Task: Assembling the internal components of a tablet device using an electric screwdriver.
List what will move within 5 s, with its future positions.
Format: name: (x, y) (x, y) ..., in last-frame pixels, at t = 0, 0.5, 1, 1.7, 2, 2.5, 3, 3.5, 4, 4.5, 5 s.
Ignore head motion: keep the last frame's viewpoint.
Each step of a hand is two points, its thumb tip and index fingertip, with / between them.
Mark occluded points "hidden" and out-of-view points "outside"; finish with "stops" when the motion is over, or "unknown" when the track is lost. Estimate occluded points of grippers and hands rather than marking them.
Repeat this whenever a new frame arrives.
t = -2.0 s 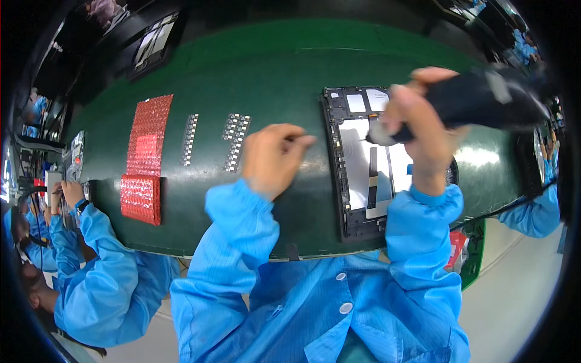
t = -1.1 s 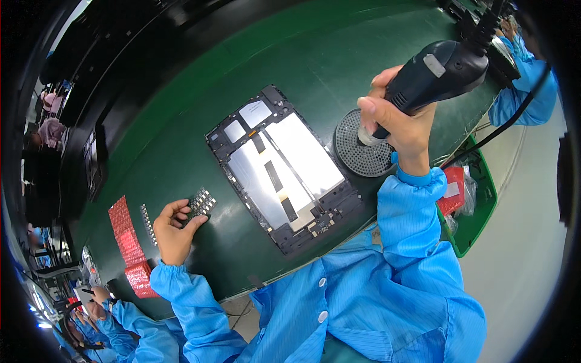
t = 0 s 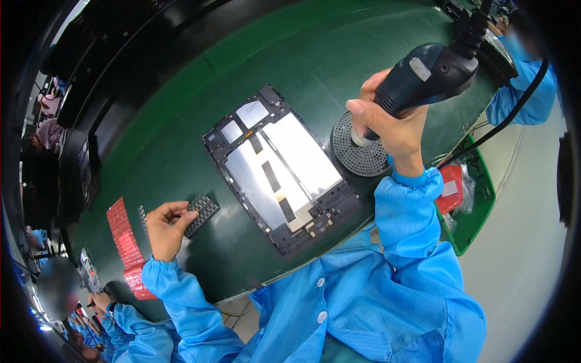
black electric screwdriver: (418, 83) (310, 97) (180, 95) (181, 107) (183, 113) (266, 67) (282, 105) (253, 123) (250, 142) (245, 138) (234, 134)
open tablet chassis: (280, 171) (280, 171) (280, 171) (280, 171) (280, 171) (267, 184) (164, 76) (122, 61) stops
wide strip of metal clips: (201, 213) (185, 216) stops
left hand: (195, 216)/(187, 205) (223, 208)/(218, 204) (194, 196)/(192, 188) (194, 199)/(194, 192) (190, 203)/(189, 190) (317, 263)/(308, 243) (187, 117)/(176, 102) (267, 189)/(265, 168) (271, 195)/(271, 178) (269, 192)/(270, 178) (268, 188)/(267, 172)
right hand: (350, 106)/(365, 84) (242, 142)/(236, 97) (166, 155)/(162, 136) (170, 162)/(166, 144) (168, 165)/(168, 144) (206, 118)/(213, 84) (239, 146)/(246, 126) (228, 163)/(224, 133) (229, 185)/(224, 149) (235, 184)/(234, 152) (240, 170)/(228, 147)

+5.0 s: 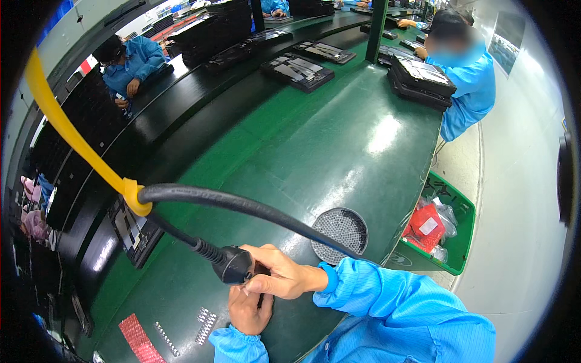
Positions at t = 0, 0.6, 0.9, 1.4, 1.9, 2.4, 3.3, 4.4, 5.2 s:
black electric screwdriver: (235, 265) (223, 260) (221, 260) (224, 259) (230, 260) (230, 268) (274, 246) (271, 236) (227, 277)
left hand: (269, 291)/(264, 279) (269, 292)/(265, 282) (266, 291)/(265, 282) (268, 291)/(266, 280) (268, 289)/(265, 277) (270, 291)/(269, 282) (278, 287)/(271, 275) (283, 280)/(279, 268) (247, 230)/(239, 216)
right hand: (249, 292)/(232, 273) (235, 296)/(217, 248) (233, 292)/(218, 244) (236, 296)/(218, 248) (249, 283)/(225, 252) (244, 291)/(229, 246) (263, 288)/(252, 243) (279, 255)/(255, 220) (244, 301)/(229, 263)

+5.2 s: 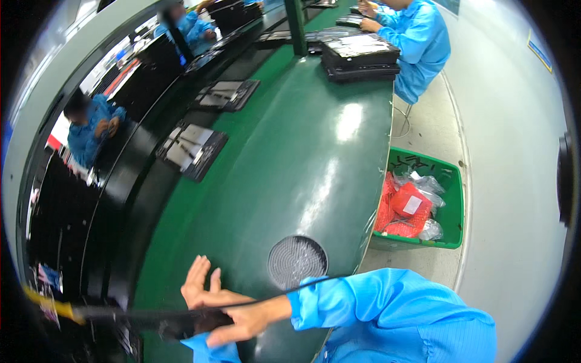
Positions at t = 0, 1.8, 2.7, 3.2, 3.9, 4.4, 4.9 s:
black electric screwdriver: (195, 324) (286, 203) (283, 207) (288, 207) (286, 209) (217, 281) (164, 290)
open tablet chassis: (192, 150) (244, 300) (246, 302) stops
left hand: (217, 271)/(205, 261) (294, 343)/(282, 334) (262, 347)/(256, 346) (260, 351)/(256, 349) (251, 354)/(248, 352) (224, 315)/(222, 312) (221, 309)/(220, 308)
right hand: (214, 341)/(195, 312) (254, 249)/(254, 222) (255, 254)/(254, 228) (258, 253)/(256, 228) (259, 251)/(256, 227) (210, 311)/(194, 280) (175, 325)/(159, 305)

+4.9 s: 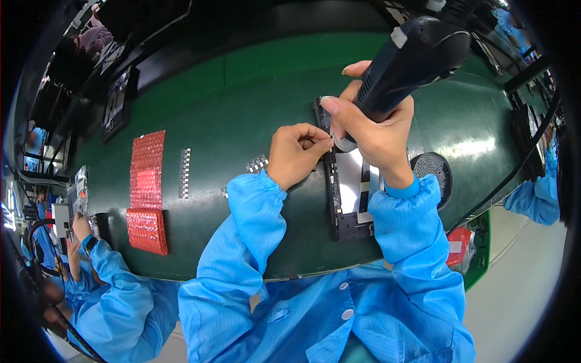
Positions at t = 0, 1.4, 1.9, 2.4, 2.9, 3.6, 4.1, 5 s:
black electric screwdriver: (404, 71) (411, 78) (507, 151) (498, 155) (490, 147) (391, 58) (391, 68) (485, 134)
open tablet chassis: (354, 172) (354, 172) (354, 172) (354, 172) (354, 172) (354, 172) (354, 172) (324, 135)
wide strip of metal clips: (252, 167) (248, 176) (245, 175) (250, 169) (226, 171) stops
left hand: (329, 144)/(327, 142) (251, 152)/(249, 146) (249, 175)/(239, 165) (265, 173)/(261, 173) (304, 188)/(303, 184) (264, 159)/(265, 149) (261, 164)/(262, 156) (327, 204)/(326, 178)
right hand: (330, 103)/(346, 69) (334, 109)/(352, 74) (462, 142)/(476, 129) (454, 149)/(466, 137) (446, 145)/(459, 132) (322, 94)/(336, 69) (317, 106)/(331, 82) (419, 128)/(442, 105)

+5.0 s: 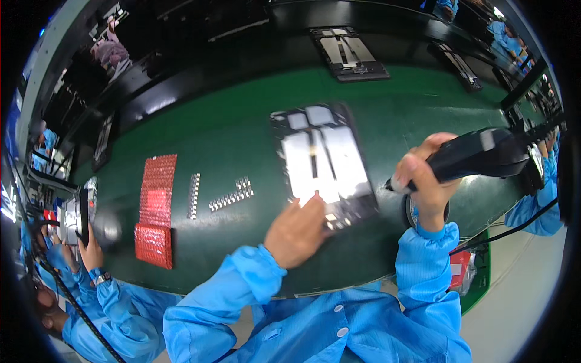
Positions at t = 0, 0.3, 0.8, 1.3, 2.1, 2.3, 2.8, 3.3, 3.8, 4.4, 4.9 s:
black electric screwdriver: (468, 157) (423, 167) (372, 182) (375, 157) (496, 178) (490, 172) (487, 172) (498, 176) (414, 101) (368, 100) (364, 114)
open tablet chassis: (323, 166) (251, 84) (198, 95) stops
open tablet chassis: (349, 53) (349, 53) (361, 55) (349, 83) (355, 188) (360, 185) (356, 193) stops
left hand: (325, 229)/(324, 206) (254, 119)/(248, 105) (320, 86)/(329, 68) (315, 110)/(326, 93) (342, 262)/(346, 242) (345, 251)/(355, 241) (313, 212)/(317, 203) (310, 193)/(310, 191) (325, 168)/(324, 169) stops
right hand: (405, 158)/(427, 134) (369, 183)/(385, 158) (353, 200)/(362, 173) (376, 181)/(388, 159) (458, 173)/(470, 162) (452, 170)/(464, 160) (448, 171)/(461, 161) (451, 170)/(468, 150) (339, 134)/(355, 106) (312, 133)/(323, 110) (305, 144)/(317, 124)

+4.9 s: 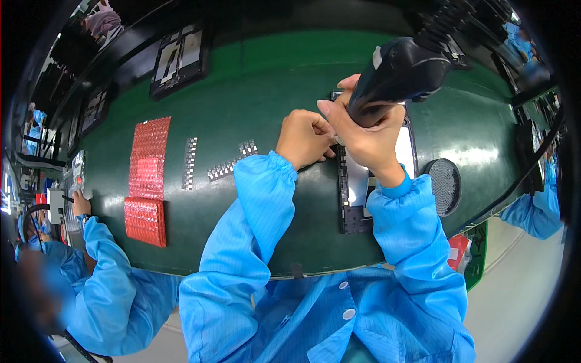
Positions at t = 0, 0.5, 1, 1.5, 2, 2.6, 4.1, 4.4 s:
black electric screwdriver: (395, 80) (517, 161) (508, 177) (501, 174) (523, 162) (408, 62) (458, 131) (441, 135)
open tablet chassis: (368, 168) (368, 168) (368, 168) (368, 168) (368, 168) (368, 168) (318, 45) (272, 21)
wide strip of metal clips: (231, 163) (240, 157) (242, 163) (239, 161) (253, 159) stops
left hand: (332, 135)/(331, 139) (237, 167)/(227, 150) (242, 160)/(240, 145) (239, 154)/(238, 143) (304, 176)/(305, 174) (343, 199)/(347, 191) (307, 97)/(307, 83) (255, 73)/(258, 59)
right hand: (325, 107)/(340, 85) (474, 150)/(489, 138) (468, 168)/(480, 155) (459, 167)/(471, 156) (479, 149)/(495, 124) (339, 91)/(352, 72) (406, 133)/(423, 118) (393, 140)/(409, 124)

